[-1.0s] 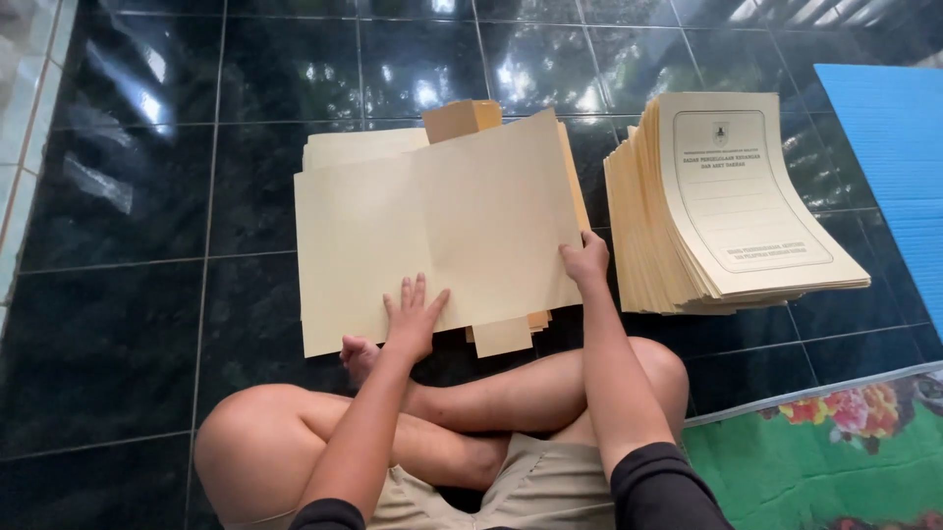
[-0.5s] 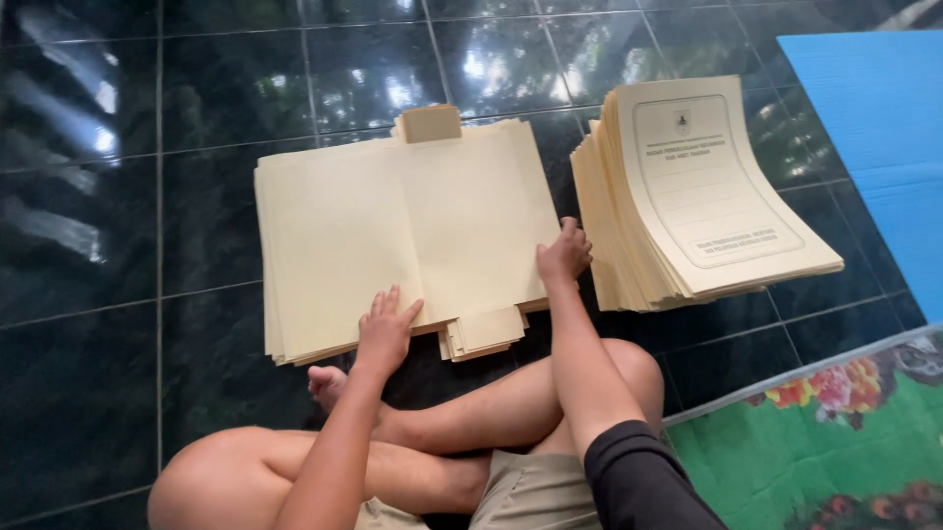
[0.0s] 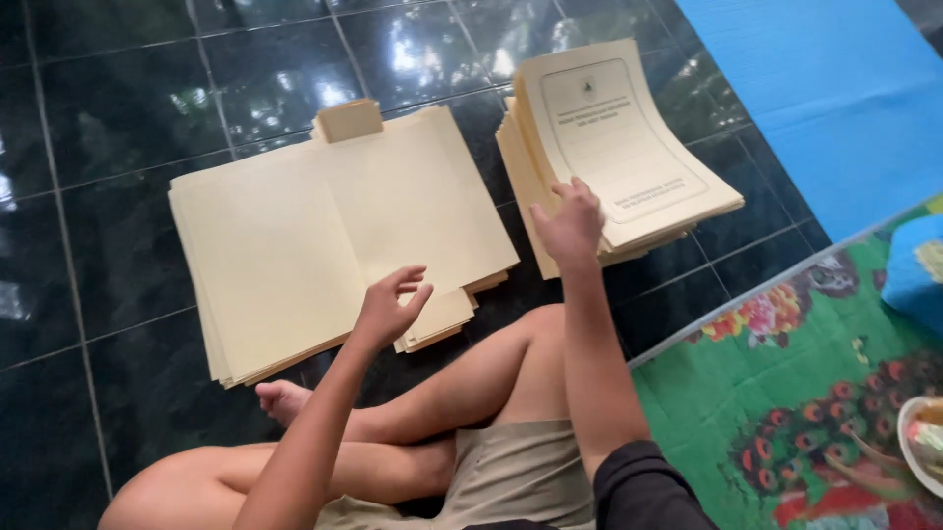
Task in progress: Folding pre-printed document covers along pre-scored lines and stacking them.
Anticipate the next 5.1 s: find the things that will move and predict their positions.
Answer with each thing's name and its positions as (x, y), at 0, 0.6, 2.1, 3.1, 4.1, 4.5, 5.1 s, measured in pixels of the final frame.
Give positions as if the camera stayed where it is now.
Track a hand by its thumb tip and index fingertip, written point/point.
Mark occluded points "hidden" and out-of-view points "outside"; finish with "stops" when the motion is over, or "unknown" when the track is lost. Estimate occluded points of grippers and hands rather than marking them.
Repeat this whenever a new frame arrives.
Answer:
cream document folder with printed cover: (613, 146) (613, 146) (522, 163) (341, 226) (344, 243) (305, 253) (299, 261)
left hand: (428, 291)/(423, 270) (584, 229)/(570, 234) (481, 229)/(475, 215) (320, 309)/(274, 275) (318, 339)/(296, 261) (245, 350)/(255, 308) (407, 350)/(394, 305)
right hand: (534, 209)/(552, 191) (594, 237)/(602, 229) (500, 266)/(510, 258) (432, 233)/(403, 241) (414, 244)/(406, 226) (402, 235)/(412, 229) (430, 230)/(434, 220)

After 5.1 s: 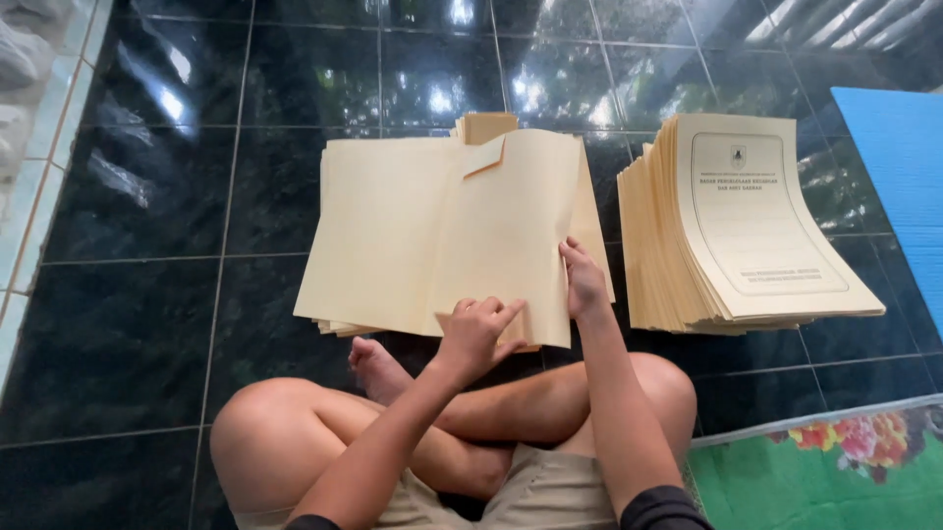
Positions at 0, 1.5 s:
left hand: (524, 344)/(522, 300) (500, 337)/(521, 285)

